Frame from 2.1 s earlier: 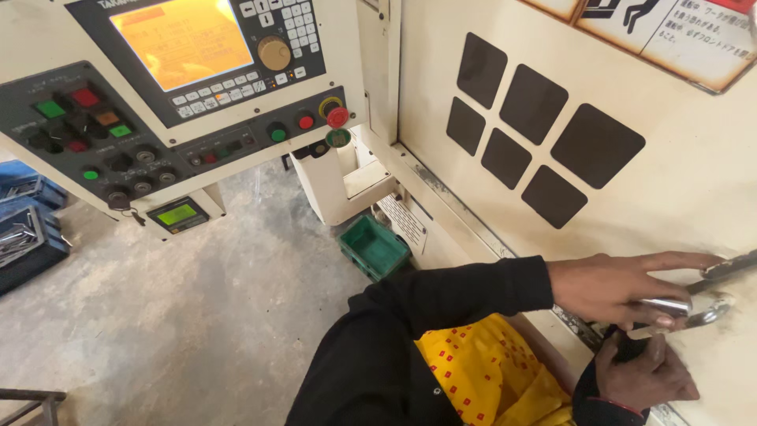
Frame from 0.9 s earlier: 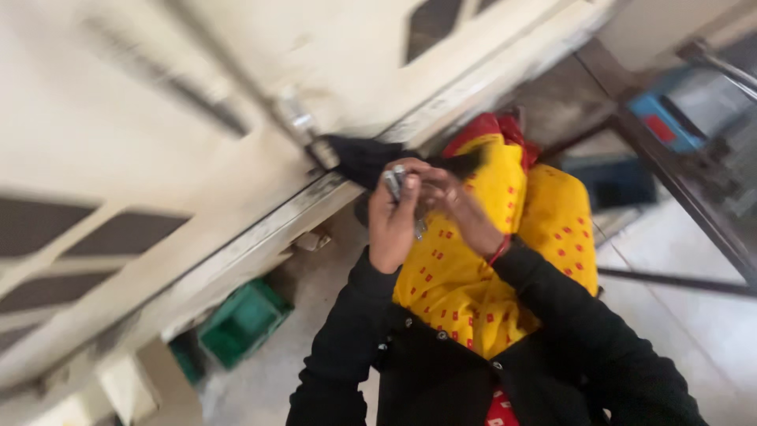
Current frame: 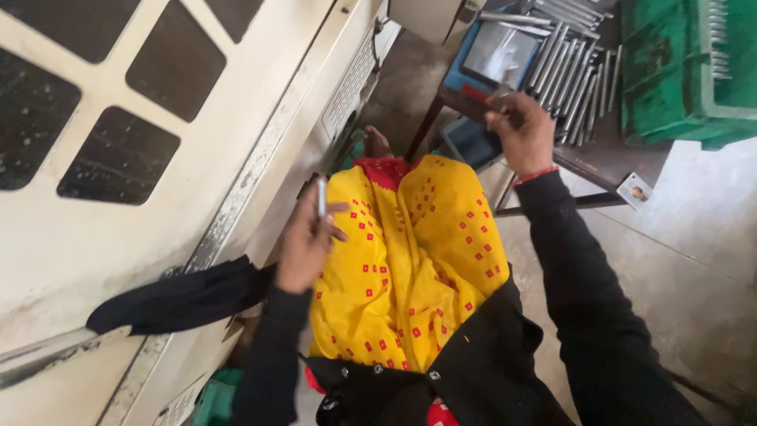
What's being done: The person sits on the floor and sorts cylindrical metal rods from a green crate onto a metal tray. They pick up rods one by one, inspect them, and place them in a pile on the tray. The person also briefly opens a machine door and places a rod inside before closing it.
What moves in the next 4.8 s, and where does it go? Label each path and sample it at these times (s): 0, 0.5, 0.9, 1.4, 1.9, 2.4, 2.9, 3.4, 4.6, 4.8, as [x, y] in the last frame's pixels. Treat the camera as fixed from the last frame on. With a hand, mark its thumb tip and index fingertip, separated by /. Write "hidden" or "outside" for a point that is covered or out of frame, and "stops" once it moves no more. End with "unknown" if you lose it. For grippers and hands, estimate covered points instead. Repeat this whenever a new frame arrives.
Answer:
steel rod: [322, 201] [278, 133] [281, 119] [278, 116] [277, 116] [276, 117] [276, 120] [276, 123] [277, 134] [317, 158]
steel rod: [502, 99] [532, 32] [538, 34] [539, 31] [539, 31] [542, 20] [543, 16] [547, 7] [536, 15] [471, 92]
left hand: [328, 220]/[319, 182] [285, 142]/[282, 106] [287, 128]/[284, 93] [286, 126]/[280, 92] [284, 125]/[280, 90] [283, 126]/[280, 91] [282, 128]/[279, 94] [283, 131]/[280, 97] [285, 141]/[278, 110] [310, 141]/[315, 124]
right hand: [489, 117]/[494, 107] [510, 53]/[518, 45] [507, 60]/[522, 51] [507, 60]/[521, 54] [506, 58]/[522, 54] [510, 50]/[524, 45] [513, 46]/[529, 42] [516, 37]/[529, 32] [513, 30]/[524, 26] [460, 107]/[468, 109]

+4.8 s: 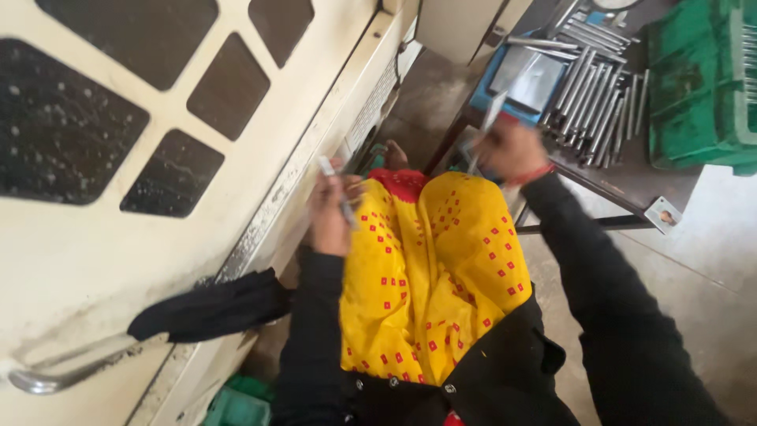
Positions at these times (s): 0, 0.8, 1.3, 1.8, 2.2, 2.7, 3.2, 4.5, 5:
steel rod: [338, 193] [538, 81] [548, 66] [549, 70] [557, 56] [561, 44] [556, 47] [612, 191] [623, 201]
steel rod: [487, 125] [289, 177] [279, 174] [278, 174] [279, 175] [280, 176] [282, 180] [622, 194] [638, 200]
square metal gauge plate with a hole: [664, 214] [664, 214] [664, 214] [664, 214] [664, 214] [664, 214] [664, 214] [664, 214] [625, 221]
left hand: [332, 178]/[336, 160] [305, 174]/[307, 161] [294, 170]/[300, 163] [295, 168]/[299, 162] [297, 169]/[300, 162] [297, 171]/[301, 164] [298, 172]/[302, 166] [469, 240]/[481, 238] [471, 238]/[481, 240]
right hand: [477, 140]/[484, 141] [522, 91]/[528, 83] [522, 88]/[536, 81] [520, 95]/[535, 90] [528, 82]/[541, 77] [531, 71]/[547, 66] [526, 72]/[545, 62] [608, 202]/[619, 202] [609, 219]/[627, 218]

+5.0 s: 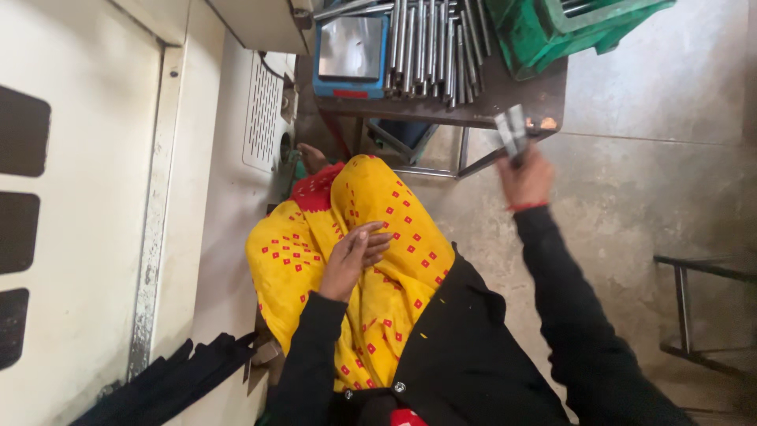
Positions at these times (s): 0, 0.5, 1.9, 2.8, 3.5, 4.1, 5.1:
steel rod: [506, 135] [332, 255] [294, 297] [292, 297] [323, 268] [296, 294] [322, 305]
steel rod: [518, 129] [338, 248] [311, 278] [300, 271] [331, 250] [299, 274] [333, 283]
square metal gauge plate with a hole: [518, 151] [326, 265] [309, 298] [309, 292] [303, 287] [315, 287] [328, 299]
left hand: [362, 231]/[380, 226] [305, 259]/[317, 248] [276, 276]/[298, 279] [270, 278]/[296, 277] [271, 276]/[294, 278] [287, 276]/[304, 272] [310, 273]/[321, 281]
right hand: [500, 157]/[515, 150] [351, 266]/[346, 253] [314, 296]/[312, 283] [308, 287]/[298, 274] [316, 286]/[324, 261] [307, 297]/[302, 276] [323, 330]/[333, 291]

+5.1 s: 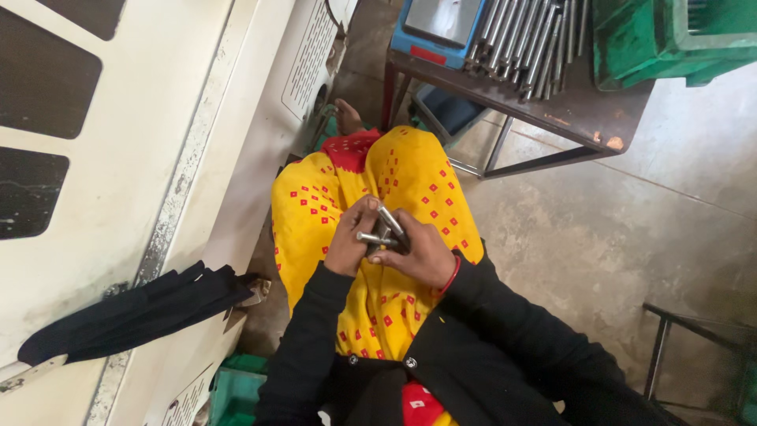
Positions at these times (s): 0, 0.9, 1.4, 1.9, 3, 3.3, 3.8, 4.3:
steel rod: [376, 240] [366, 209] [369, 224] [358, 219] [368, 205] [357, 221] [368, 226] [357, 220]
steel rod: [392, 221] [392, 201] [402, 209] [401, 203] [385, 195] [377, 211] [380, 214] [373, 205]
square metal gauge plate with a hole: [377, 237] [364, 225] [374, 228] [364, 226] [349, 224] [358, 230] [363, 218] [356, 225]
left hand: [375, 204]/[380, 216] [350, 203]/[367, 199] [358, 202]/[377, 210] [345, 198]/[367, 206] [335, 199]/[354, 210] [337, 197]/[360, 208] [344, 197]/[361, 206] [336, 194]/[358, 204]
right hand: [373, 263]/[388, 229] [387, 225]/[379, 202] [379, 235]/[389, 218] [380, 220]/[383, 215] [386, 216]/[380, 207] [379, 231]/[373, 218] [367, 244]/[377, 219] [380, 228]/[373, 198]

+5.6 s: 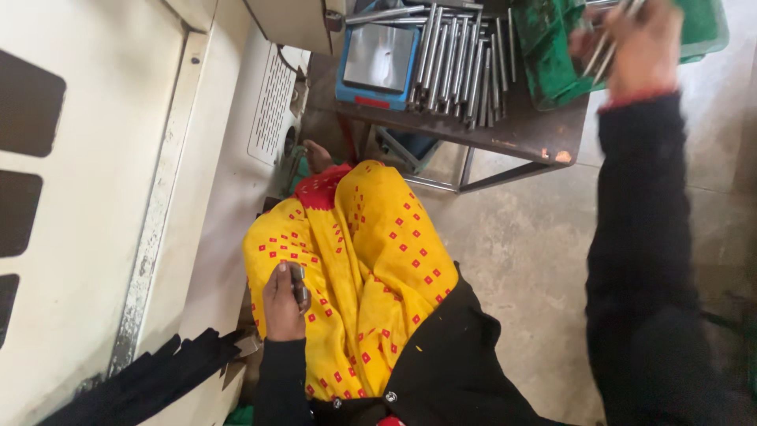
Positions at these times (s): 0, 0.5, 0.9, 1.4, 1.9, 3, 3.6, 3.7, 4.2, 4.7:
square metal gauge plate with a hole: [297, 284] [302, 278] [302, 278] [290, 280] [288, 281] [290, 286] [314, 279] [323, 279] [351, 291] [341, 274]
pair of steel rods: hidden hidden hidden hidden hidden hidden [525, 114] [494, 140] [350, 257] [333, 283]
steel rod: hidden hidden hidden hidden hidden hidden [532, 109] [500, 141] [347, 264] [326, 292]
left hand: [280, 263]/[298, 273] [284, 264]/[302, 271] [286, 262]/[304, 272] [276, 266]/[294, 273] [276, 264]/[294, 272] [277, 269]/[295, 277] [303, 270]/[309, 261] [311, 267]/[321, 256] [333, 261]/[354, 255] [326, 264]/[339, 269]
right hand: [617, 18]/[619, 6] [614, 7]/[628, 12] [520, 35]/[530, 31] [526, 57]/[541, 52] [522, 67]/[545, 57] [520, 75]/[531, 78] [517, 138]/[525, 152] [489, 165]/[484, 172] [364, 282]/[362, 264] [362, 278]/[362, 248]

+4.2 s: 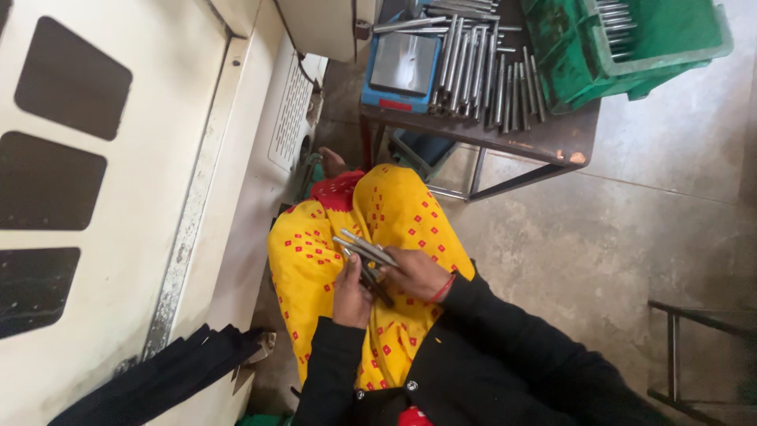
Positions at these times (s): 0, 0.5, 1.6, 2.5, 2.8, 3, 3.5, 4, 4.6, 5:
square metal gauge plate with a hole: [371, 277] [366, 256] [558, 141] stops
pair of steel rods: [368, 248] [352, 275] [344, 246] [398, 236] [484, 153] [501, 110] [478, 6] hidden hidden hidden
steel rod: [365, 256] [345, 283] [338, 262] [346, 288] [327, 285] [315, 279] [314, 270] [317, 268] stops
left hand: [352, 253]/[371, 249] [346, 255]/[358, 261] [313, 230]/[338, 199] [333, 263]/[360, 249] [310, 260]/[341, 247] [301, 253]/[325, 239] [304, 251]/[318, 234] [307, 248]/[320, 232] stops
right hand: [383, 271]/[379, 255] [381, 265]/[381, 237] [563, 147]/[573, 141] [411, 254]/[413, 243] [482, 174]/[481, 185] [501, 131]/[500, 141] [483, 14]/[490, 0] outside [523, 99]/[531, 92] [523, 103]/[531, 94]

